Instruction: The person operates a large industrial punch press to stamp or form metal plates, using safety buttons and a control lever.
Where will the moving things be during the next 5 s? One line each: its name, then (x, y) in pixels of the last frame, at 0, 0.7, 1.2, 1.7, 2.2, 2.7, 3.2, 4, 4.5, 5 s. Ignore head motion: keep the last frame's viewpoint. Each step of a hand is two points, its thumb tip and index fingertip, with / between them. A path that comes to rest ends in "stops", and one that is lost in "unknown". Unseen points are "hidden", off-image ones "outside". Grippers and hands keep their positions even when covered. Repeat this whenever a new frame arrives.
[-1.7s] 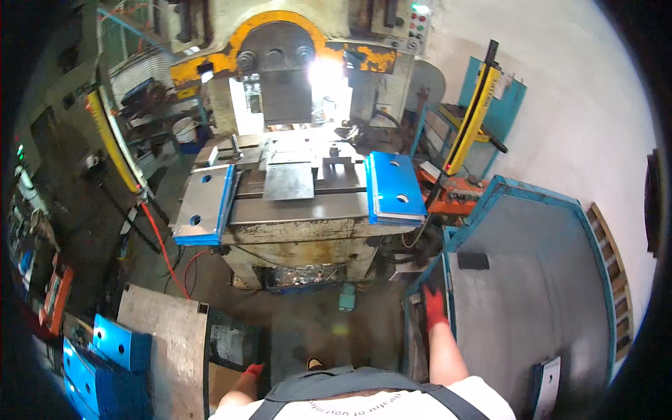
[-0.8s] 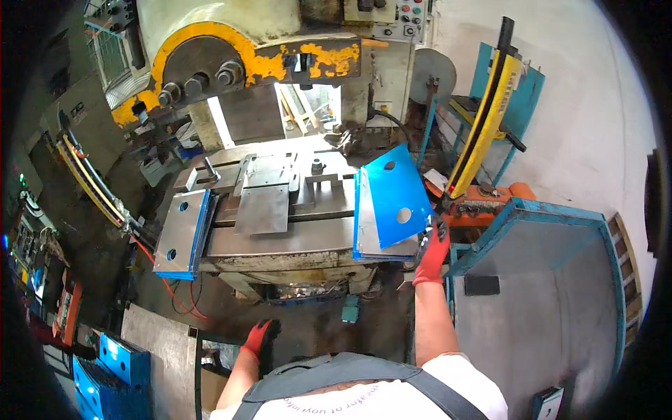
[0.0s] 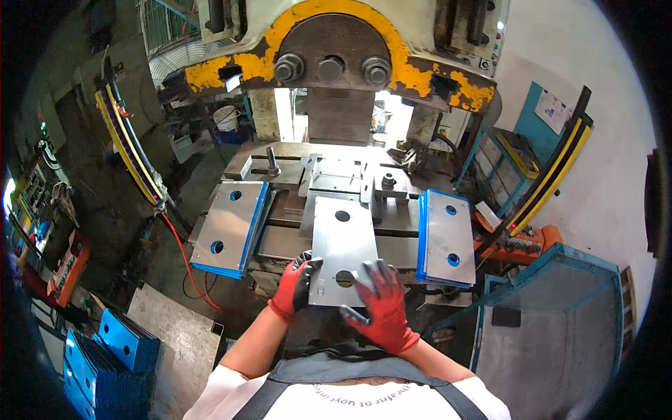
two-hole metal plate with blue film: (343, 250) (325, 244) (331, 213) stops
left hand: (317, 262)/(324, 259) (298, 257)/(306, 255) (297, 268)/(293, 237) (290, 272)/(292, 245) (297, 271)/(295, 247) (302, 267)/(297, 245) (302, 266)/(297, 245) (302, 265)/(298, 247) (302, 267)/(295, 244) (307, 281)/(302, 248)
right hand: (346, 312)/(356, 281) (338, 307)/(354, 271) (349, 270)/(372, 235) (353, 276)/(364, 247) (357, 276)/(367, 249) (362, 275)/(369, 248) (361, 274)/(368, 249) (360, 274)/(367, 250) (360, 271)/(367, 249) (362, 266)/(368, 249)

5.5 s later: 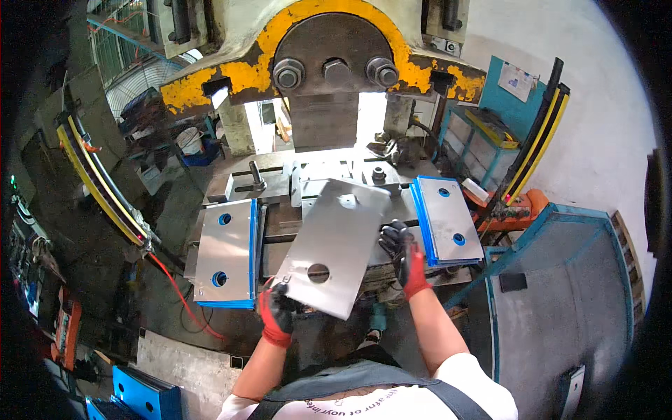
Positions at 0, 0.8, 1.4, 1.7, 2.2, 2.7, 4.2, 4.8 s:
two-hole metal plate with blue film: (335, 239) (346, 240) (333, 224) (330, 219) (331, 220) (332, 220) (331, 219) (340, 235)
left hand: (279, 289)/(282, 276) (329, 303)/(325, 277) (302, 291)/(299, 265) (302, 283)/(292, 261) (307, 283)/(294, 264) (306, 282)/(295, 264) (316, 275)/(304, 256) (300, 311)/(317, 303)
right hand: (400, 237)/(395, 227) (394, 289)/(394, 272) (370, 279)/(382, 250) (369, 272)/(379, 240) (372, 274)/(376, 248) (371, 272)/(377, 249) (373, 264)/(376, 248) (333, 271)/(326, 249)

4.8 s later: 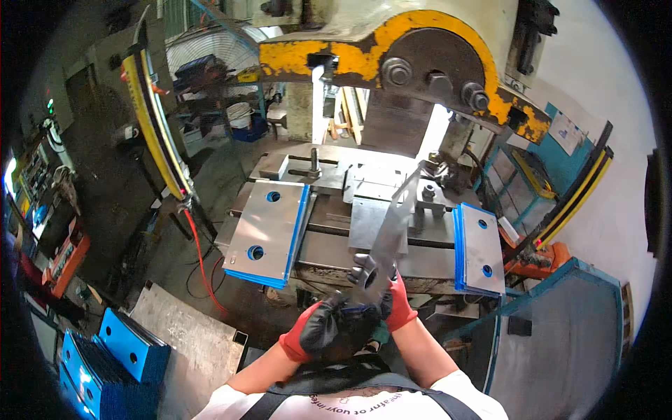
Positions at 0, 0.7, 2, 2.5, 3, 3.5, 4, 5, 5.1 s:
two-hole metal plate with blue film: (387, 239) (264, 221) (270, 224) stops
two-hole metal plate with blue film: (483, 248) (483, 248) (483, 248) (481, 253) (481, 245) (388, 239) (378, 227) stops
left hand: (333, 303)/(352, 298) (229, 268)/(236, 266) (313, 309)/(319, 302) (345, 315)/(347, 307) (355, 308)/(356, 299) (364, 302)/(360, 271) (344, 281)/(338, 259) (339, 280)/(332, 253) (339, 280)/(332, 253)
right hand: (371, 272)/(368, 249) (285, 238)/(291, 213) (453, 248)/(475, 236) (507, 286)/(508, 288) (519, 274)/(515, 272) (422, 287)/(422, 283) (398, 289)/(406, 269) stops

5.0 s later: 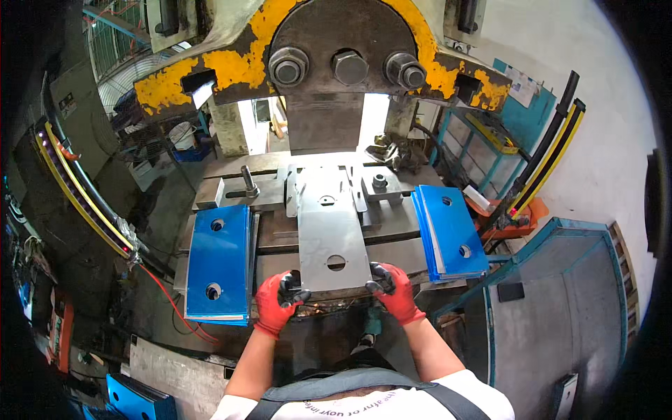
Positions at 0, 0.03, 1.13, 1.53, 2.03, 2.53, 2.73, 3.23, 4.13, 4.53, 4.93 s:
two-hole metal plate with blue film: (331, 231) (331, 230) (331, 232) (331, 234) (332, 231) (332, 244) (352, 283) (354, 264) (329, 231) stops
left hand: (304, 298)/(290, 273) (304, 298)/(290, 273) (305, 299)/(290, 274) (303, 299)/(290, 273) (312, 305)/(298, 278) (286, 300)/(287, 290) (268, 306)/(280, 297) (268, 284)/(289, 277) (301, 298)/(290, 273) stops
right hand: (371, 289)/(376, 267) (371, 288)/(377, 267) (370, 288)/(377, 267) (368, 285)/(375, 266) (369, 284)/(374, 264) (382, 267)/(383, 253) (419, 247)/(399, 241) (416, 268)/(405, 257) (371, 284)/(379, 253) (367, 287)/(377, 258) (367, 287)/(376, 260)

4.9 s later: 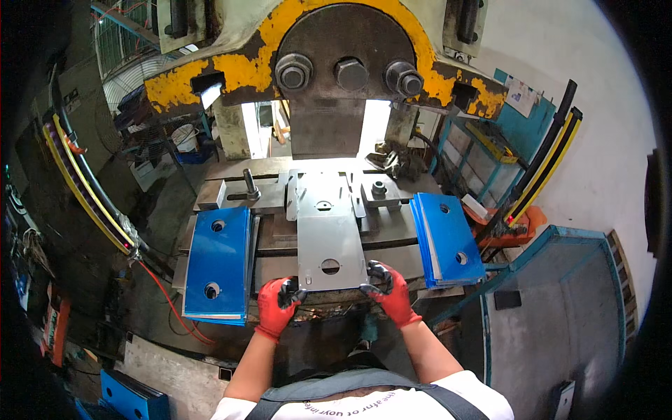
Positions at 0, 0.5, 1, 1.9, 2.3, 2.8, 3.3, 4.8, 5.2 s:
two-hole metal plate with blue film: (328, 235) (329, 235) (327, 233) (310, 232) (216, 254) (212, 257) stops
two-hole metal plate with blue film: (450, 235) (450, 235) (450, 235) (450, 235) (450, 235) (449, 234) (464, 225) (327, 235) (328, 234)
left hand: (300, 299)/(291, 280) (301, 300)/(291, 280) (304, 301)/(293, 279) (263, 287)/(268, 278) (185, 303)/(182, 292) (186, 308)/(165, 287) (285, 328)/(286, 299) (302, 302)/(291, 272) (298, 303)/(291, 277)
right hand: (365, 292)/(374, 265) (366, 289)/(375, 264) (366, 285)/(374, 264) (369, 281)/(376, 263) (370, 280)/(376, 263) (457, 263)/(485, 255) (490, 254)/(496, 248) (359, 296)/(375, 265) (367, 293)/(375, 266)

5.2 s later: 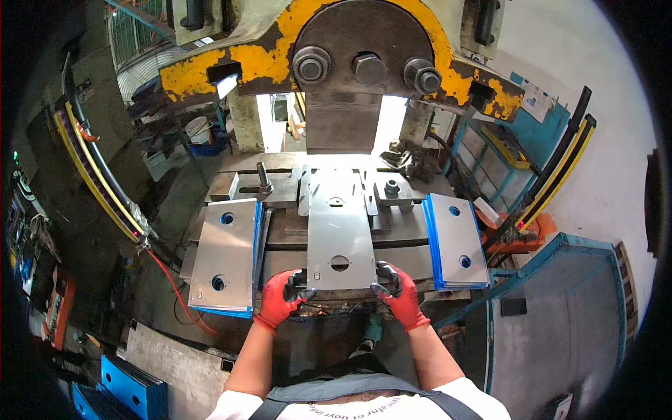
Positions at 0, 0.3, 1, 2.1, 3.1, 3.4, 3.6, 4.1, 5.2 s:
two-hole metal plate with blue film: (338, 231) (337, 232) (339, 232) (339, 233) (356, 322) (363, 255) (354, 251) (339, 234) (340, 233)
left hand: (305, 299)/(299, 273) (306, 297)/(300, 274) (308, 297)/(302, 276) (312, 308)/(304, 277) (278, 286)/(292, 287) (288, 285)/(309, 280) (324, 314)/(324, 287) (307, 293)/(302, 270) (301, 292)/(297, 272)
right hand: (375, 292)/(384, 265) (374, 292)/(383, 269) (375, 292)/(383, 270) (375, 286)/(381, 268) (416, 276)/(399, 270) (420, 275)/(412, 266) (403, 286)/(399, 274) (374, 291)/(382, 269) (376, 290)/(385, 269)

